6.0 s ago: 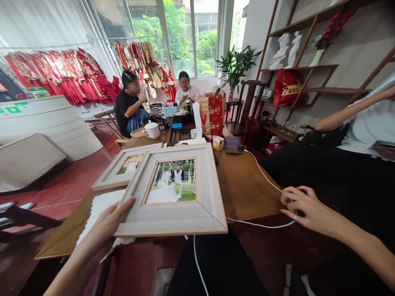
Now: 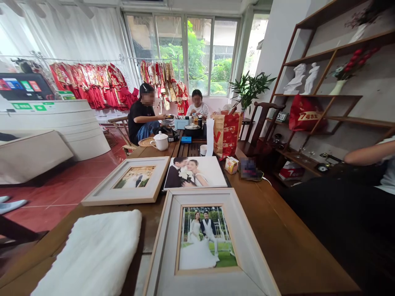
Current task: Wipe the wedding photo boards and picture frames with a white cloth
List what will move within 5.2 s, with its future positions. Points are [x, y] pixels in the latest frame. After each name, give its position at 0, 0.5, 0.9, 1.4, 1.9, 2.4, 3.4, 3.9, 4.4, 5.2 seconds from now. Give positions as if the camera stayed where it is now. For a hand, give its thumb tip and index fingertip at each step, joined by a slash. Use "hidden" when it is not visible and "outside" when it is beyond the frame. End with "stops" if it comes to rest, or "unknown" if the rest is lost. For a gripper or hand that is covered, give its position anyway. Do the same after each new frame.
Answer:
white cloth: [94, 253] [94, 253] [94, 253] [94, 253] [94, 253] [97, 249] [169, 217] [178, 197] [184, 190] [168, 215]
picture frame with green garden wedding photo: [207, 238] [207, 238] [207, 238] [206, 228] [205, 225] [206, 225] [205, 229] [207, 254] [207, 254] [205, 233]

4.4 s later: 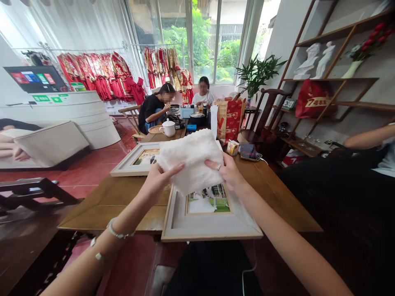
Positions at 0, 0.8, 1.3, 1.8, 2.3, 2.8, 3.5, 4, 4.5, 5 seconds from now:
white cloth: [191, 160] [178, 181] [177, 176] [181, 179] [183, 188] [190, 182] [204, 180] [216, 210] [216, 197] [219, 167]
left hand: [180, 164]/[181, 156] [177, 193]/[180, 175] [171, 190]/[188, 172] [180, 197]/[193, 178] [179, 209]/[194, 184] [191, 203]/[204, 185] [203, 192]/[216, 180] [214, 237]/[231, 211] [219, 211]/[227, 194] [217, 177]/[226, 172]
right hand: [206, 162]/[207, 154] [234, 186]/[224, 177] [235, 189]/[222, 180] [236, 191]/[222, 181] [234, 188]/[222, 180] [234, 188]/[222, 179] [235, 189]/[221, 180] [232, 185]/[222, 179] [235, 180]/[226, 175] [232, 190]/[224, 187]

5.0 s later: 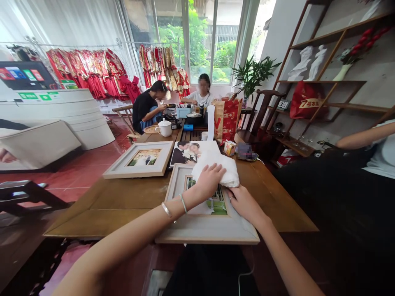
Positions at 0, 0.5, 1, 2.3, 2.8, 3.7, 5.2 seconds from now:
white cloth: [215, 168] [180, 219] [177, 181] [198, 176] [184, 172] [202, 172] [184, 198]
left hand: [213, 178]/[222, 172] [178, 248]/[193, 227] [177, 199]/[187, 183] [203, 188]/[211, 170] [186, 187]/[201, 172] [202, 185]/[216, 173] [184, 216]/[202, 203]
right hand: [228, 191]/[220, 188] [232, 193]/[218, 180] stops

